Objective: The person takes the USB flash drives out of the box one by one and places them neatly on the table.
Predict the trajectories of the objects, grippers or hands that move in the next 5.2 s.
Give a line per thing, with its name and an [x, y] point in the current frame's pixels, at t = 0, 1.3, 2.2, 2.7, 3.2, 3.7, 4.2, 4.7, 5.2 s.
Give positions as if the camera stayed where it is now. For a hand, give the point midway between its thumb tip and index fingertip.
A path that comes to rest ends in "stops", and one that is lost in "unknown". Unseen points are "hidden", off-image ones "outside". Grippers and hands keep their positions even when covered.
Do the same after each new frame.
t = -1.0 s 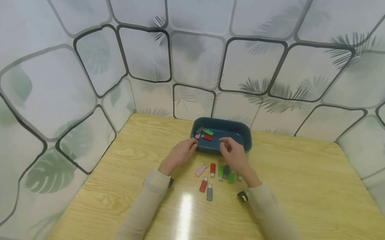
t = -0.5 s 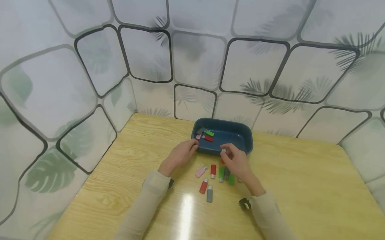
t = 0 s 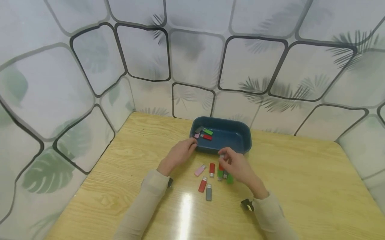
red USB flash drive: [221, 165] [219, 194] stops
right hand: [219, 158] [215, 186] [215, 184] [214, 183] [215, 183] [215, 183] [216, 181] [219, 177] [222, 164]

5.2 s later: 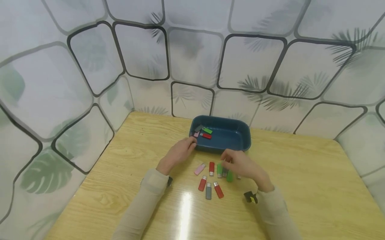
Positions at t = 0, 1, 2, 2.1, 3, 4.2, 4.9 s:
red USB flash drive: [206, 136] [206, 136] [206, 136] [206, 136] [208, 134] [222, 131] [226, 129]
right hand: [221, 162] [217, 132] [210, 133] [210, 133] [210, 134] [219, 133] [224, 130]

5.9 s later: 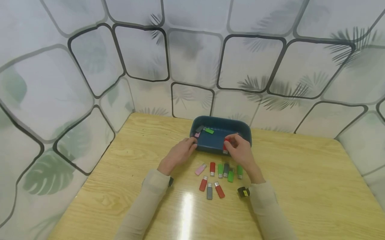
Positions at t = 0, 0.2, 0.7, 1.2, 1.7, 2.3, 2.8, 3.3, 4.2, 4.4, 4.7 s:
red USB flash drive: [226, 147] [226, 148] [226, 148] [227, 149] [226, 153] [228, 168] [226, 181] [224, 189] stops
right hand: [225, 141] [224, 141] [225, 143] [226, 144] [224, 147] [225, 160] [221, 175] [221, 182] [221, 179] [224, 172] [224, 155]

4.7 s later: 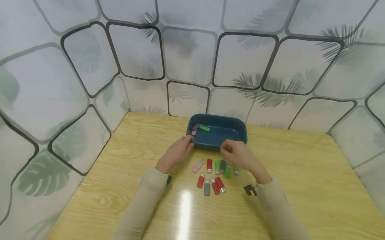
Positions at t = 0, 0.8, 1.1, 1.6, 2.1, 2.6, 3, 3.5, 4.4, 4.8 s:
green USB flash drive: [205, 128] [205, 128] [205, 128] [203, 128] [207, 132] hidden hidden hidden [231, 149] [239, 150]
right hand: [221, 152] [206, 132] [205, 136] [205, 132] [208, 133] [210, 136] [214, 134] [216, 139] [225, 146] [234, 150]

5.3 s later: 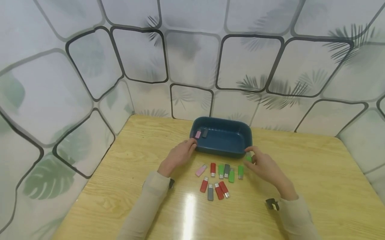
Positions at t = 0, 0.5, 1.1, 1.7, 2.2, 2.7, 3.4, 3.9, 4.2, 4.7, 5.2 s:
green USB flash drive: [248, 158] [239, 176] [234, 187] [233, 190] [233, 192] [235, 196] stops
right hand: [244, 158] [235, 179] [229, 189] [227, 191] [228, 190] [229, 189] [232, 175] [223, 162] [219, 150] [206, 139] [195, 138]

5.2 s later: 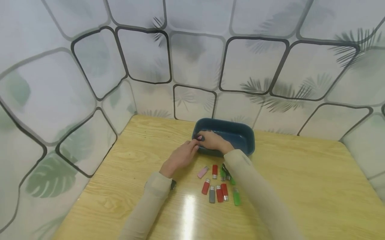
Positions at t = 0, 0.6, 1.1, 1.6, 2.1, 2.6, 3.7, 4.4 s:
gray USB flash drive: hidden hidden hidden hidden [207, 134] [207, 135] [211, 142] [216, 147]
right hand: [197, 139] [199, 142] [205, 136] [204, 138] [208, 136] [208, 139] [210, 145] [215, 149]

